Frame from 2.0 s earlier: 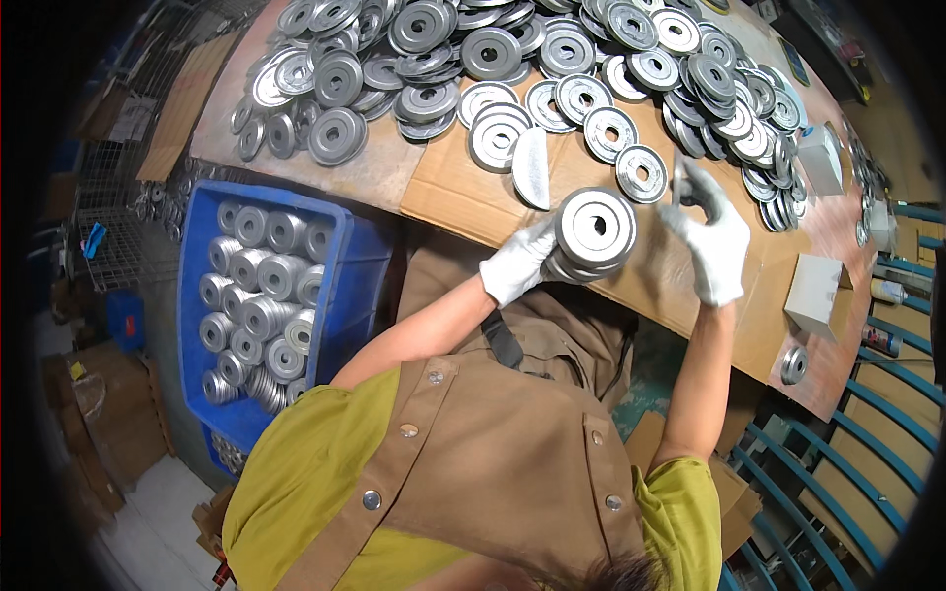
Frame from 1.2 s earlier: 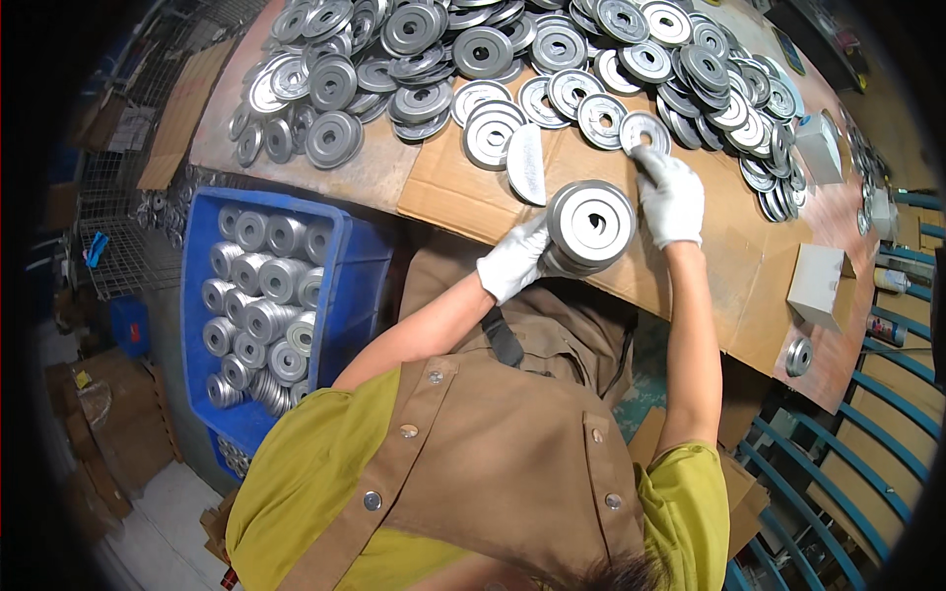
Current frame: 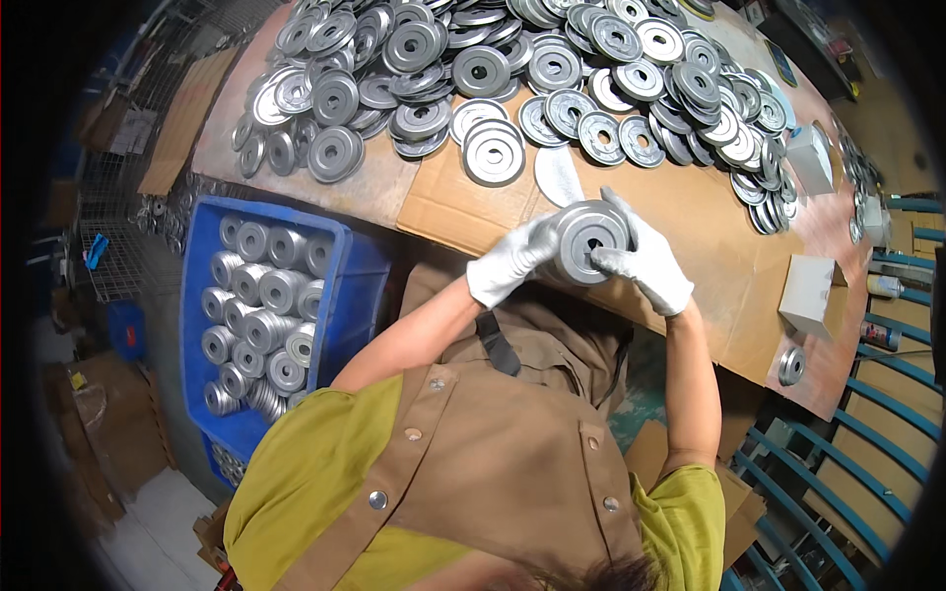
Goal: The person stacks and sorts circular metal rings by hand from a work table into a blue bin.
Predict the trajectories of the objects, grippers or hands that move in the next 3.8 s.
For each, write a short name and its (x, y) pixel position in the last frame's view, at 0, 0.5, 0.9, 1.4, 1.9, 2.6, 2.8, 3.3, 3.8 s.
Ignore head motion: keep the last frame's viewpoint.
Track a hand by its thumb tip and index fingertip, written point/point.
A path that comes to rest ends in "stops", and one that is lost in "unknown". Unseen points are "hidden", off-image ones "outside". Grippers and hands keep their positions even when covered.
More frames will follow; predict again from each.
stack of metal rings: (590, 244) (572, 233) (546, 231) (542, 237) (537, 238) (580, 236) (591, 235) (610, 231) (616, 237)
half-round sandpaper piece: (557, 176) (557, 176) (557, 176) (557, 176) (559, 178) (664, 205) (703, 211) (704, 224) (704, 224)
left hand: (564, 240)/(576, 211) (567, 261)/(563, 186) (555, 263)/(525, 183) (558, 265)/(522, 187) (552, 267)/(515, 190) (591, 267)/(573, 184) (600, 269)/(589, 183) (607, 268)/(602, 168) (611, 272)/(611, 178)
right hand: (594, 257)/(609, 191) (570, 256)/(602, 194) (575, 215)/(588, 182) (644, 225)/(640, 216) (568, 209)/(576, 190) (652, 236)/(664, 209) (658, 226)/(689, 200) (627, 226)/(645, 198) (612, 256)/(657, 218)

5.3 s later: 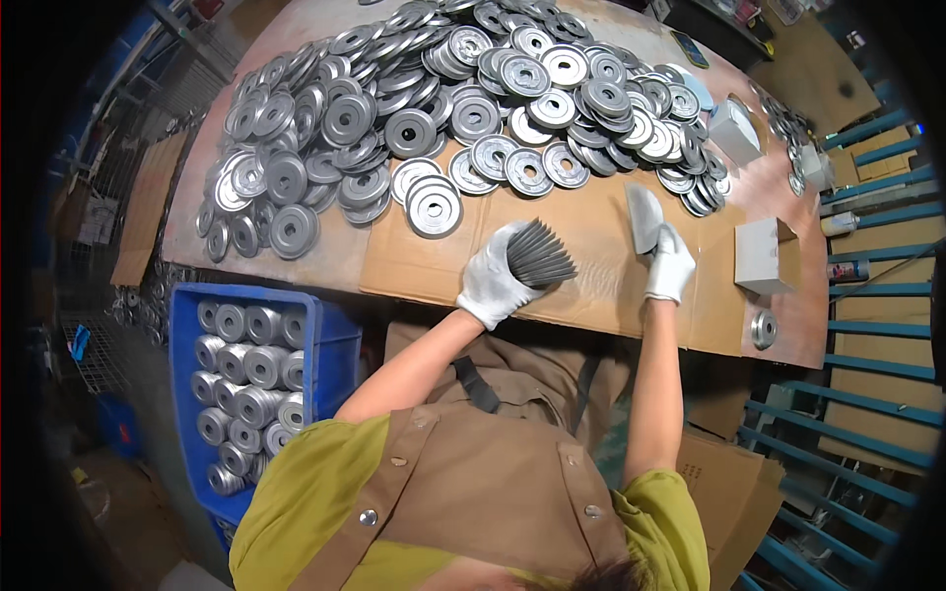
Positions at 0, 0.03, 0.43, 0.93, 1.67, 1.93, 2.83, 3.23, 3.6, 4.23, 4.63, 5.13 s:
stack of metal rings: (538, 256) (538, 257) (530, 256) (537, 263) (544, 268) (523, 268) (554, 266) (551, 265) (564, 252) (521, 263) (516, 269) (551, 264)
half-round sandpaper piece: (643, 217) (643, 218) (555, 241) (550, 234) (543, 219) (531, 257) (538, 218) (561, 232) (580, 219) (531, 246) (518, 247) (568, 231)
left hand: (559, 281)/(525, 227) (558, 281)/(523, 227) (550, 279)/(521, 225) (550, 277)/(530, 228) (558, 280)/(538, 232) (544, 279)/(527, 232) (562, 284)/(541, 232) (562, 288)/(537, 231) (569, 276)/(549, 209) (548, 275)/(525, 232) (544, 273)/(524, 235) (563, 280)/(542, 234)
right hand: (649, 228)/(656, 221) (654, 230)/(655, 223) (558, 268)/(573, 239) (544, 234)/(539, 218) (541, 223)/(538, 208) (540, 274)/(541, 236) (546, 225)/(539, 211) (574, 242)/(563, 230) (593, 223)/(578, 211) (543, 259)/(548, 221) (526, 266)/(524, 227) (557, 245)/(552, 217)

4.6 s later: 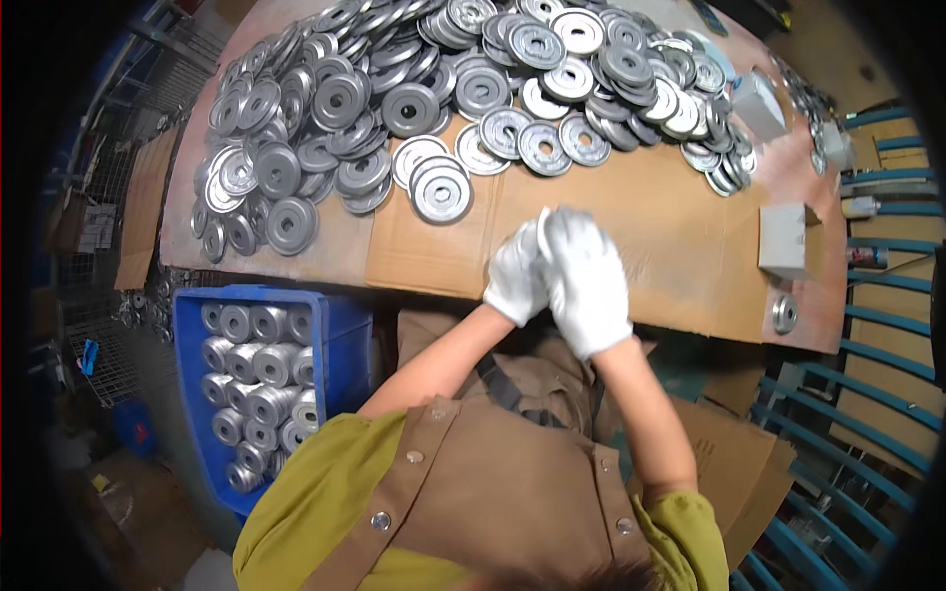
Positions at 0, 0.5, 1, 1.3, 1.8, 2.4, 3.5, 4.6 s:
stack of metal rings: (541, 254) (579, 251) (564, 254) (585, 254) (580, 252) (582, 239) (586, 249) (584, 252)
half-round sandpaper piece: (544, 232) (599, 215) (579, 218) (575, 203) (588, 205) (597, 204) (574, 197) (596, 214)
left hand: (571, 259)/(550, 218) (590, 267)/(570, 218) (585, 273)/(561, 219) (594, 277)/(573, 221) (587, 275)/(564, 215) (590, 269)/(566, 197) (590, 269)/(569, 218) (590, 273)/(567, 221)
right hand: (553, 254)/(553, 211) (587, 231)/(581, 200) (578, 237)/(577, 205) (581, 220)/(574, 199) (599, 202)/(578, 193) (612, 210)/(590, 196) (569, 213)/(568, 190) (593, 233)/(588, 208)

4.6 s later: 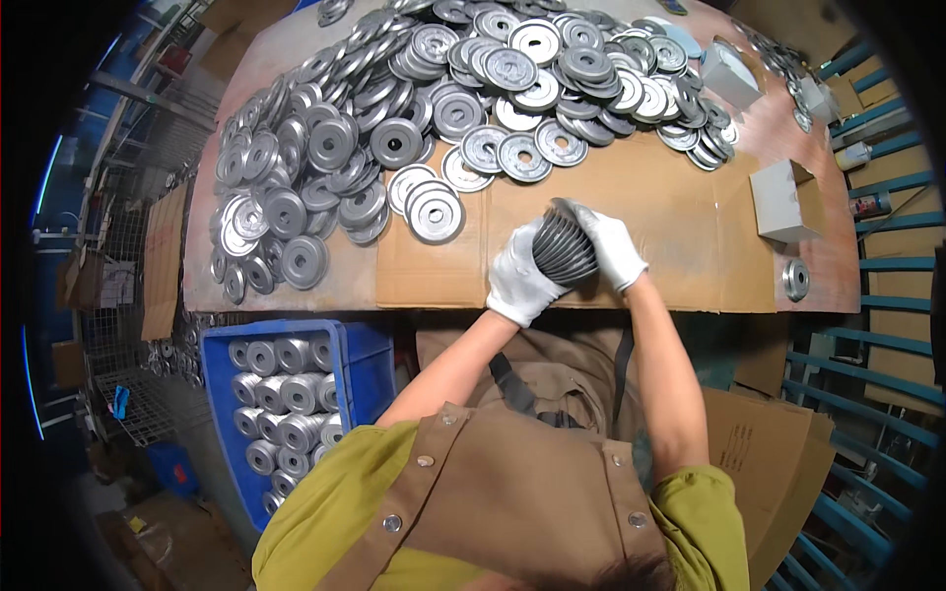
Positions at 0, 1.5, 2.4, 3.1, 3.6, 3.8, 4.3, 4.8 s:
stack of metal rings: (563, 248) (560, 236) (528, 252) (527, 254) (517, 254) (545, 248) (543, 249) (561, 246)
half-round sandpaper piece: (568, 210) (561, 195) (523, 224) (523, 244) (517, 236) (541, 209) (545, 207) (568, 214)
left hand: (575, 267)/(540, 222) (575, 262)/(537, 201) (548, 251)/(526, 215) (549, 253)/(525, 218) (539, 254)/(514, 224) (564, 267)/(523, 221) (561, 268)/(520, 224) (571, 263)/(537, 213)
right hand: (568, 228)/(559, 206) (577, 197)/(555, 186) (532, 248)/(530, 208) (535, 260)/(533, 220) (530, 263)/(526, 221) (546, 218)/(530, 209) (562, 204)/(537, 196) (573, 225)/(563, 209)

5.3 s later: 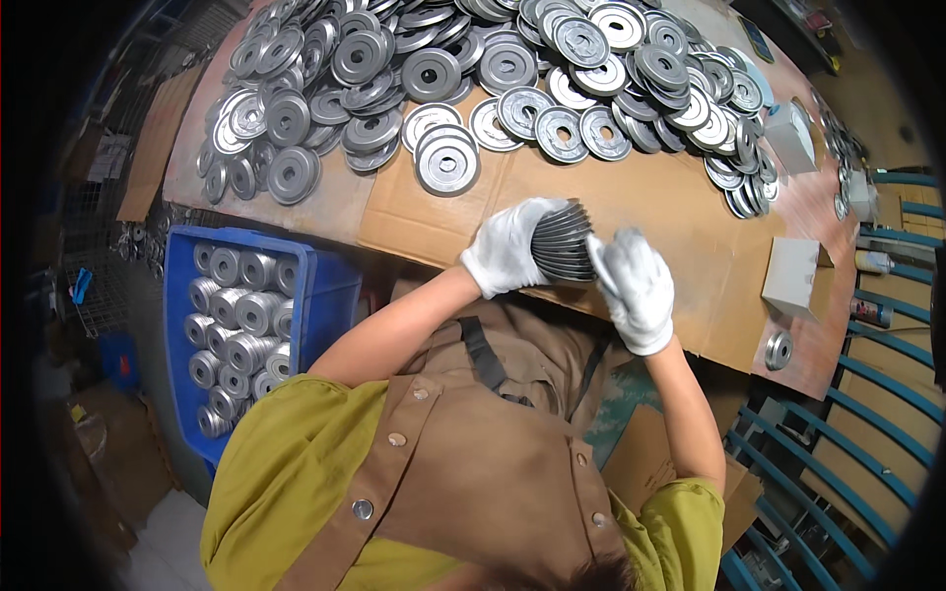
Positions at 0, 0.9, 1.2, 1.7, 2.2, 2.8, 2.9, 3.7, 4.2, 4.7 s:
stack of metal rings: (563, 244) (563, 228) (570, 246) (541, 250) (568, 247) (536, 253) (555, 254) (565, 242) (537, 249) (571, 242)
half-round sandpaper piece: (600, 260) (545, 251) (616, 263) (604, 249) (590, 234) (586, 220) (585, 218) (578, 200) (510, 235) (604, 213)
left hand: (572, 264)/(565, 203) (566, 255)/(562, 208) (579, 267)/(565, 204) (570, 278)/(565, 225) (575, 266)/(566, 208) (558, 271)/(563, 228) (568, 266)/(562, 216) (571, 266)/(566, 212) (563, 276)/(566, 224) (572, 268)/(567, 206)
right hand: (605, 271)/(608, 235) (557, 292)/(543, 259) (617, 289)/(611, 256) (558, 272)/(538, 232) (585, 274)/(575, 237) (539, 265)/(522, 228) (560, 254)/(549, 220) (575, 245)/(562, 207) (553, 267)/(530, 228) (609, 223)/(605, 202)

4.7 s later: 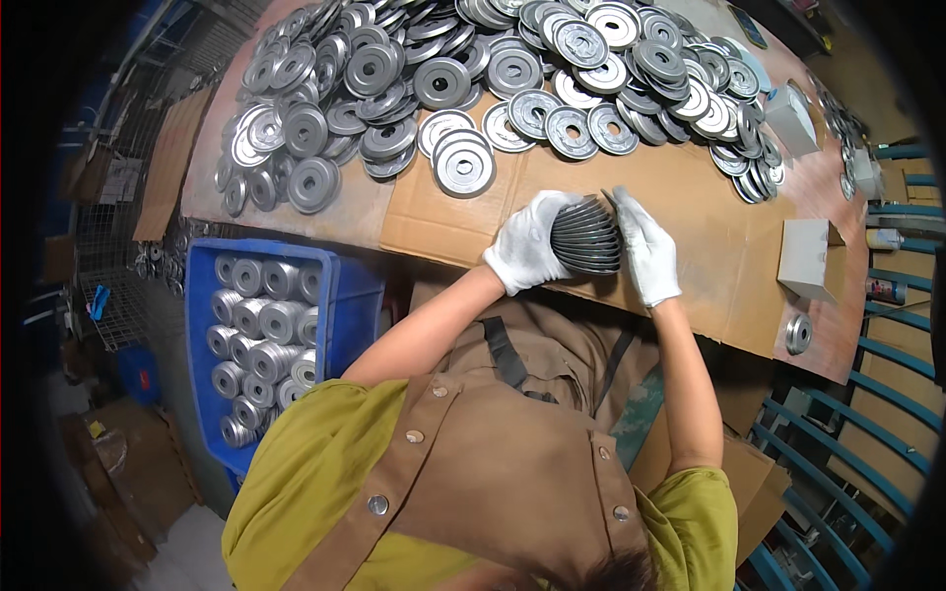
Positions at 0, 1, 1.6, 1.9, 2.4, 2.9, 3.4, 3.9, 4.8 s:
stack of metal rings: (585, 236) (585, 227) (617, 235) (621, 236) (613, 233) (624, 226) (580, 226) (587, 236) (610, 232)
half-round sandpaper piece: (615, 207) (592, 215) (616, 194) (635, 207) (616, 194) (643, 201) (589, 217) (603, 212) (624, 203)
left hand: (589, 262)/(579, 202) (603, 246)/(592, 195) (612, 254)/(606, 200) (617, 258)/(610, 202) (612, 257)/(603, 194) (624, 257)/(613, 189) (599, 249)/(586, 194) (605, 250)/(598, 194) (614, 259)/(601, 198)
right hand: (621, 215)/(616, 196) (596, 221)/(609, 192) (614, 206)/(614, 193) (632, 207)/(623, 208) (627, 194)/(611, 194) (652, 204)/(639, 193) (594, 223)/(608, 191) (601, 219)/(613, 188) (630, 207)/(615, 199)

